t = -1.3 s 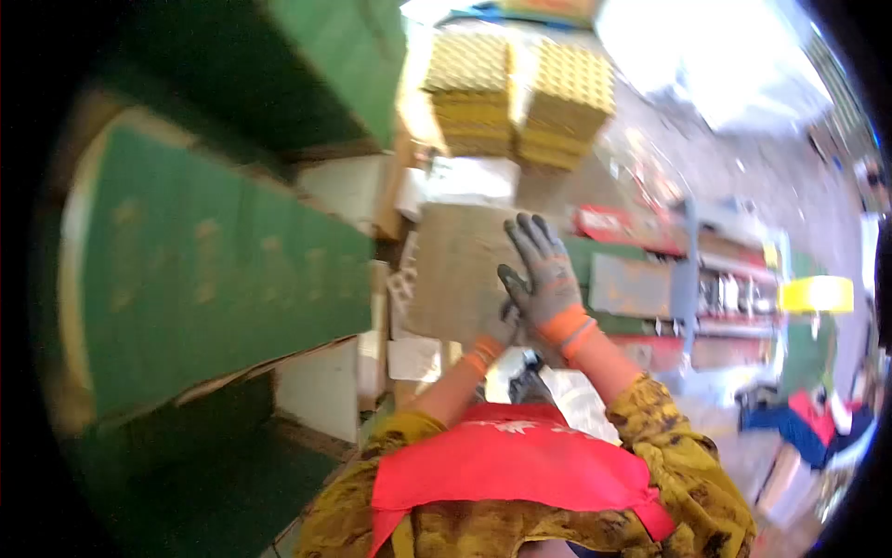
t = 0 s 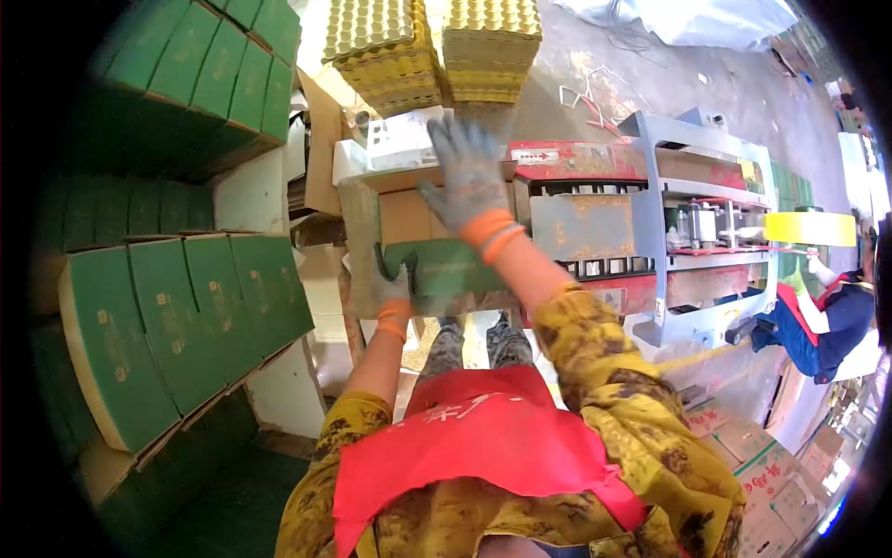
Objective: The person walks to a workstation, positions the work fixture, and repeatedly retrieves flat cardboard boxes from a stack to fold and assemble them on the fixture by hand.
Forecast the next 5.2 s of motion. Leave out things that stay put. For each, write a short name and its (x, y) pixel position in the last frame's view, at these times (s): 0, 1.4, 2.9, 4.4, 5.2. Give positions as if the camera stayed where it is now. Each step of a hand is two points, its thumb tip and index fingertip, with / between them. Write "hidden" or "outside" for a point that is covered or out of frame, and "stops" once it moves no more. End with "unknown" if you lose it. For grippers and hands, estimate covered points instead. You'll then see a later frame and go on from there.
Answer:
green cardboard box: (111, 349) (458, 242) hidden hidden hidden
green cardboard box: (171, 324) hidden (445, 241) hidden hidden
green cardboard box: (261, 294) (261, 294) (261, 294) (429, 249) (495, 249)
left hand: (406, 265)/(375, 246) (397, 264)/(368, 253) (395, 292)/(356, 263) (380, 314)/(346, 283) (446, 275)/(429, 258)
right hand: (435, 201)/(447, 152) (492, 267)/(517, 213) (504, 289)/(499, 260) (499, 308)/(488, 288) (430, 282)/(424, 230)

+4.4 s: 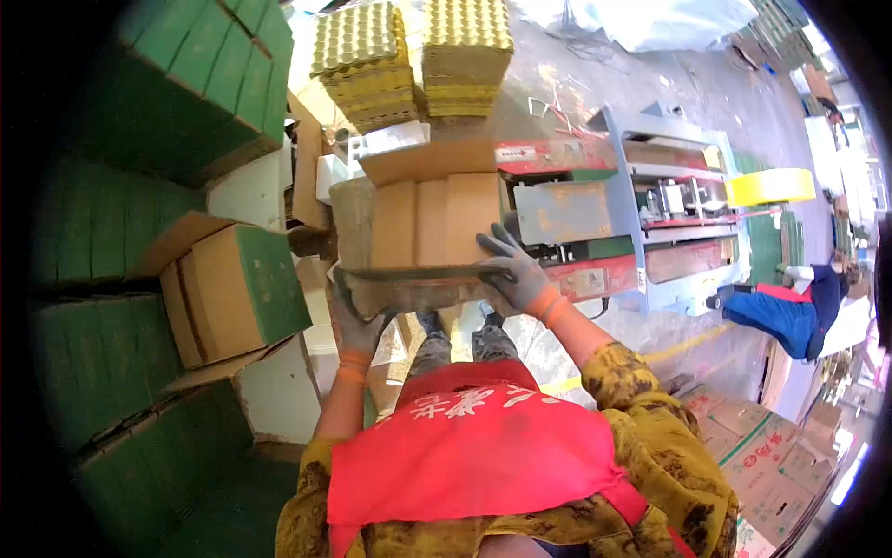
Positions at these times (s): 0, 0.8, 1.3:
green cardboard box: (432, 226) (496, 215) (522, 222)
green cardboard box: (230, 293) (230, 293) (249, 261)
left hand: (380, 302)/(347, 273) (441, 263)/(423, 250) (348, 315)/(323, 306)
right hand: (496, 282)/(486, 262) (434, 257)/(428, 208) (329, 310)/(311, 288)

